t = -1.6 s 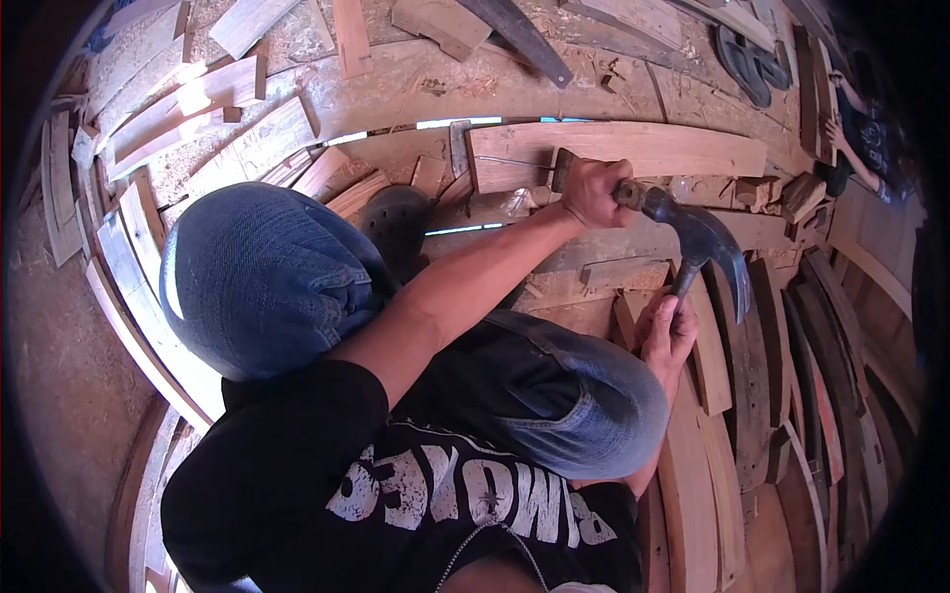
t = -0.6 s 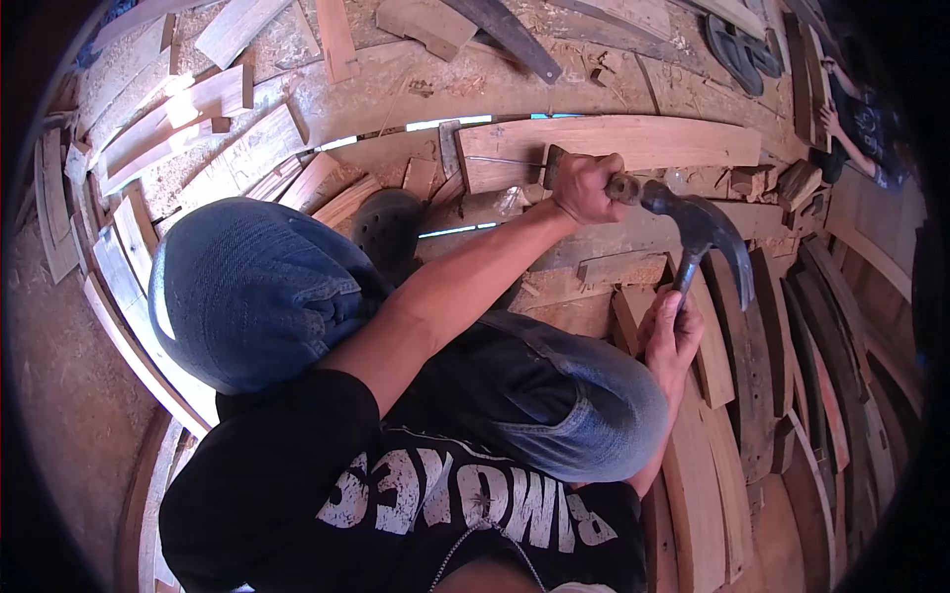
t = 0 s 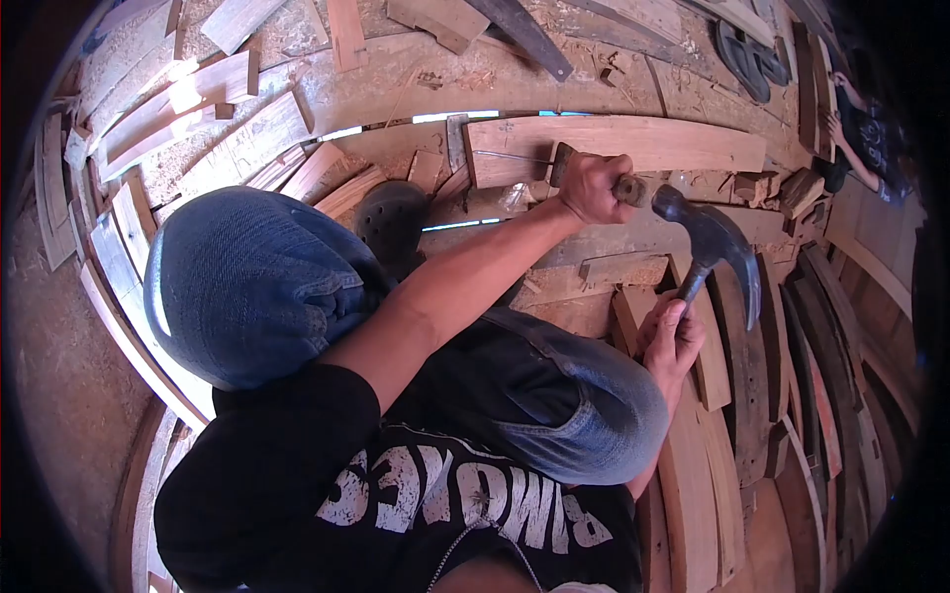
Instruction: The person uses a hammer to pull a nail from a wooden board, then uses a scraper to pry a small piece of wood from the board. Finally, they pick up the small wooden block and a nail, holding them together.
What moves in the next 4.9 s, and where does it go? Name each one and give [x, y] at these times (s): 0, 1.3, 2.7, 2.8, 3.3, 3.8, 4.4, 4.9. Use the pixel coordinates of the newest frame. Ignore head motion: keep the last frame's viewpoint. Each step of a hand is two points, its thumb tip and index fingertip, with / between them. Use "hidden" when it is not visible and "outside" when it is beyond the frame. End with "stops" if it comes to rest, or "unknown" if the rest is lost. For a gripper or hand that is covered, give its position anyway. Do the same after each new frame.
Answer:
claw hammer: [702, 262] [677, 257] [679, 269] [675, 266] [668, 259] [677, 252] [662, 178] [664, 181]
left hand: [637, 189]/[616, 180] [644, 182]/[620, 182] [635, 181]/[606, 175] [632, 180]/[607, 178] [648, 187]/[616, 178] [648, 197]/[623, 179] [621, 157]/[610, 162] [631, 172]/[620, 162]
right hand: [674, 298]/[655, 318] [661, 293]/[654, 312] [671, 306]/[655, 305] [664, 304]/[646, 301] [660, 299]/[647, 278] [655, 267]/[665, 249] [642, 187]/[646, 182] [647, 190]/[655, 184]

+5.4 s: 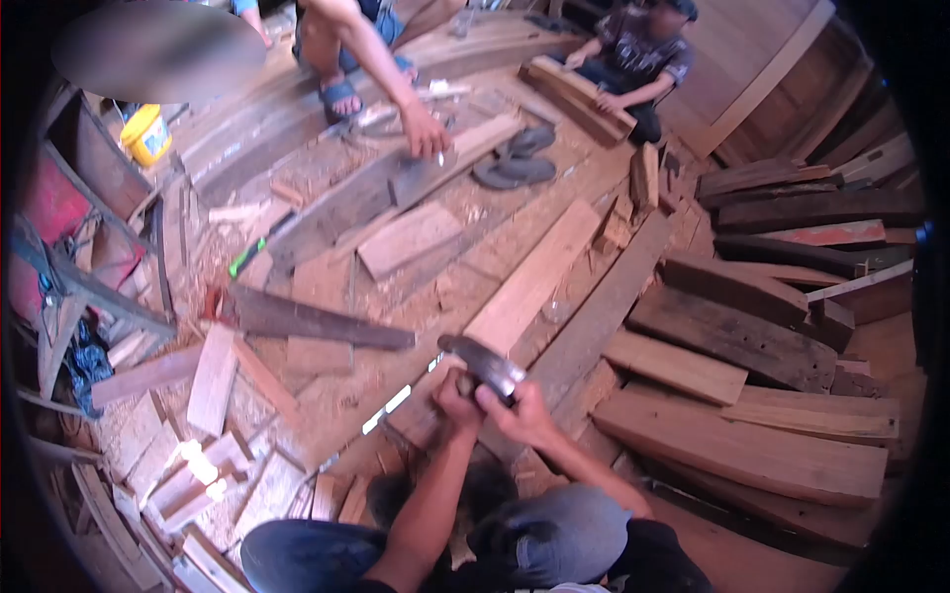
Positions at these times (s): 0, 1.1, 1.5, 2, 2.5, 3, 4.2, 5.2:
claw hammer: [485, 372] [544, 390] [539, 387] [560, 380] [540, 383] [550, 375] [543, 406] [542, 409]
wooden-handled scraper: hidden [456, 393] [457, 397] [455, 396] [456, 396] [453, 396] [397, 392] [423, 389]
long metal nail: hidden [426, 415] [426, 415] [426, 415] [426, 415] [426, 415] [426, 415] [528, 417]
left hand: [473, 372]/[469, 371] [478, 361]/[475, 383] [482, 363]/[477, 384] [478, 361]/[476, 383] [481, 358]/[477, 380] [476, 364]/[472, 380] [341, 364]/[349, 379] [396, 361]/[409, 378]
right hand: [480, 394]/[481, 380] [538, 406]/[538, 425] [534, 406]/[539, 424] [542, 405]/[544, 430] [527, 405]/[539, 428] [543, 389]/[545, 417] [537, 404]/[548, 396] [552, 426]/[560, 425]

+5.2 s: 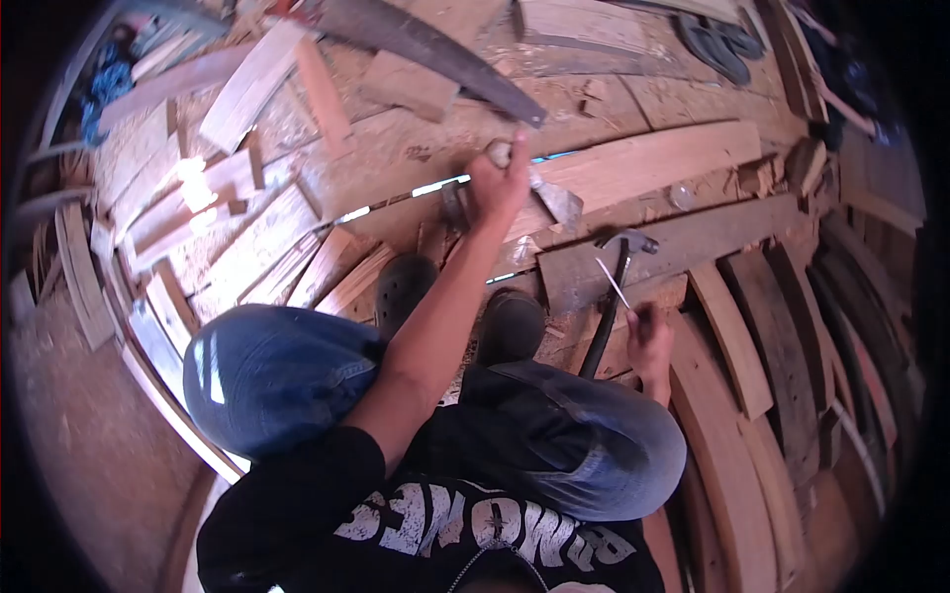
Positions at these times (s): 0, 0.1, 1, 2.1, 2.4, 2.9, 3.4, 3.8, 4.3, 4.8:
wooden-handled scraper: [534, 184] [527, 163] [469, 138] [430, 153] [422, 154] [421, 161] [444, 180] [443, 189] [431, 185] [436, 191]
left hand: [523, 133]/[522, 162] [516, 102]/[532, 130] [507, 140]/[458, 153] [455, 161]/[451, 148] [448, 162]/[444, 149] [444, 169]/[435, 165] [466, 187]/[453, 174] [459, 196]/[442, 168] [443, 192]/[435, 170] [446, 197]/[440, 176]

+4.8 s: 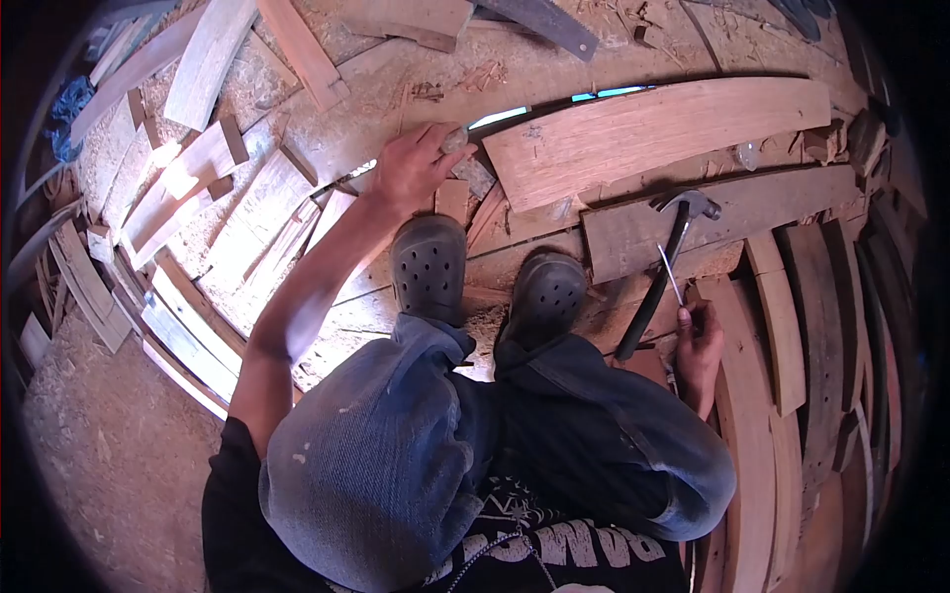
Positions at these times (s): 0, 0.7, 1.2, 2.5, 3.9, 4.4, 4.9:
wooden-handled scraper: [453, 145] [455, 136] [401, 150] [381, 99] stops
long metal nail: [671, 274] [667, 276] [665, 274] [449, 174] [528, 247] [531, 252] [533, 254]
small gray wooden block: [475, 175] [475, 175] [475, 175] [475, 175] [437, 156] [441, 154] [445, 152]
left hand: [467, 150]/[457, 125] [467, 144]/[461, 124] [423, 155]/[419, 124] [357, 148]/[349, 144] [430, 183]/[409, 151] [451, 177]/[416, 160] [469, 177]/[423, 155]
right hand: [683, 309]/[687, 312] [680, 308]/[685, 312] [679, 308]/[685, 310] [468, 205]/[471, 202] [552, 284]/[549, 272] stops

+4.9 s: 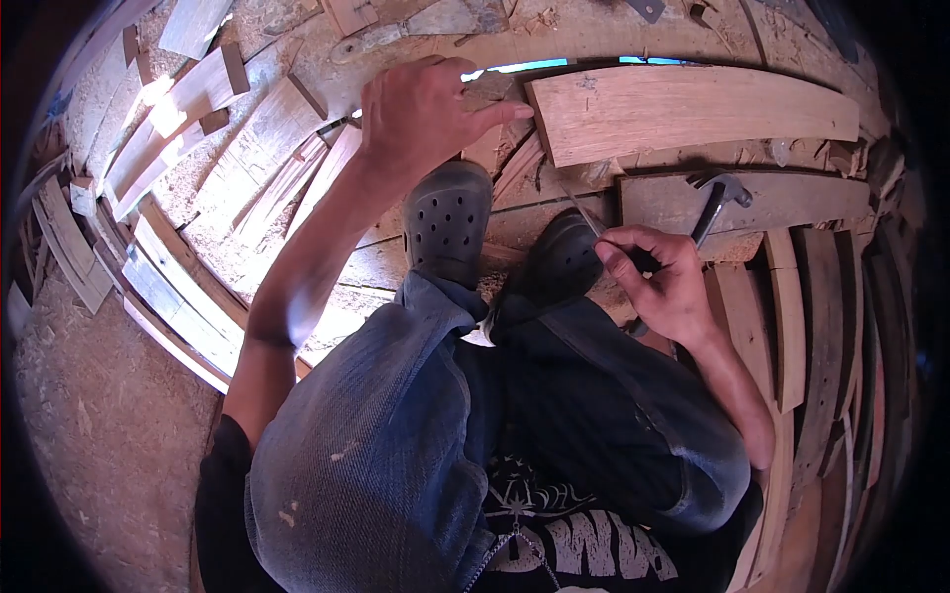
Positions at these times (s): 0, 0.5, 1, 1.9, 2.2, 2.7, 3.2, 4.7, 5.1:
long metal nail: [583, 212] [582, 211] [583, 210] [584, 211] [585, 212] [582, 211] [580, 213] [577, 213] [568, 193]
left hand: [521, 117]/[466, 87] [493, 90]/[480, 74] [490, 89]/[480, 75] [482, 77]/[478, 68] [465, 91]/[469, 80] [467, 85]/[467, 74] [478, 83]/[479, 74] [471, 82]/[477, 71] [448, 78]/[444, 60]
right hand: [605, 253]/[603, 241] [607, 253]/[604, 241] [606, 251]/[604, 240] [607, 252]/[604, 242] [608, 254]/[604, 242] [605, 254]/[603, 242] [604, 255]/[601, 247] [602, 257]/[598, 248] [601, 243]/[599, 221]

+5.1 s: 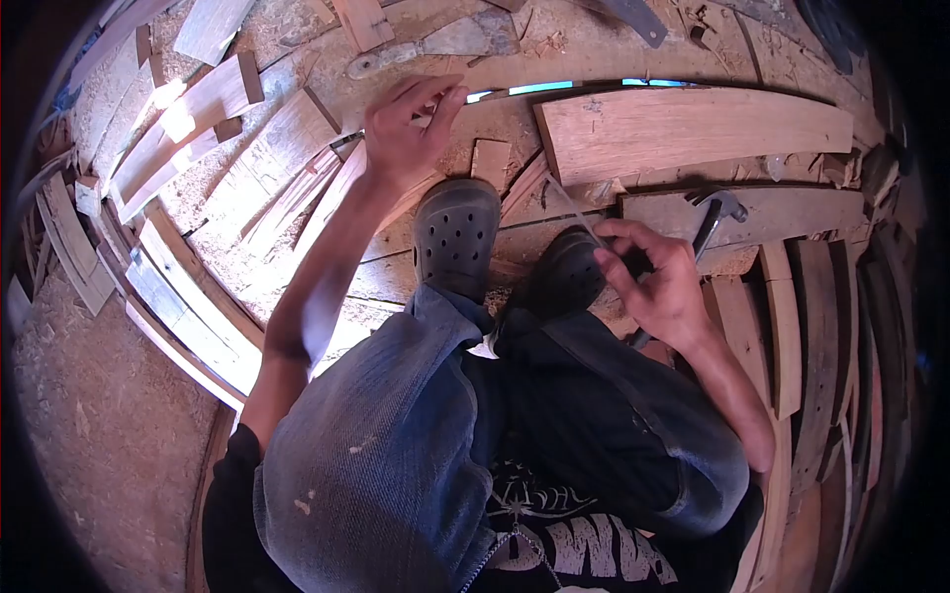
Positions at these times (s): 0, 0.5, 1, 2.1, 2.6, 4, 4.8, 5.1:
claw hammer: [702, 239] [702, 239] [702, 239] [696, 246] [697, 248] [618, 214] [577, 230] [560, 225]
long metal nail: [576, 212] [530, 175] [494, 149] [478, 141] [496, 149] hidden hidden hidden
left hand: [464, 99]/[460, 81] [523, 168]/[544, 149] [495, 130]/[514, 119] [480, 124]/[498, 117] [495, 129]/[515, 122] [509, 117]/[518, 102] [513, 119]/[521, 98] [502, 130]/[506, 103]
right hand: [606, 259]/[604, 239] [548, 186]/[547, 158] [518, 161]/[506, 133] [677, 240]/[703, 253] [679, 261]/[672, 270] [604, 292]/[634, 305] [584, 299]/[604, 305] [578, 300]/[595, 301]

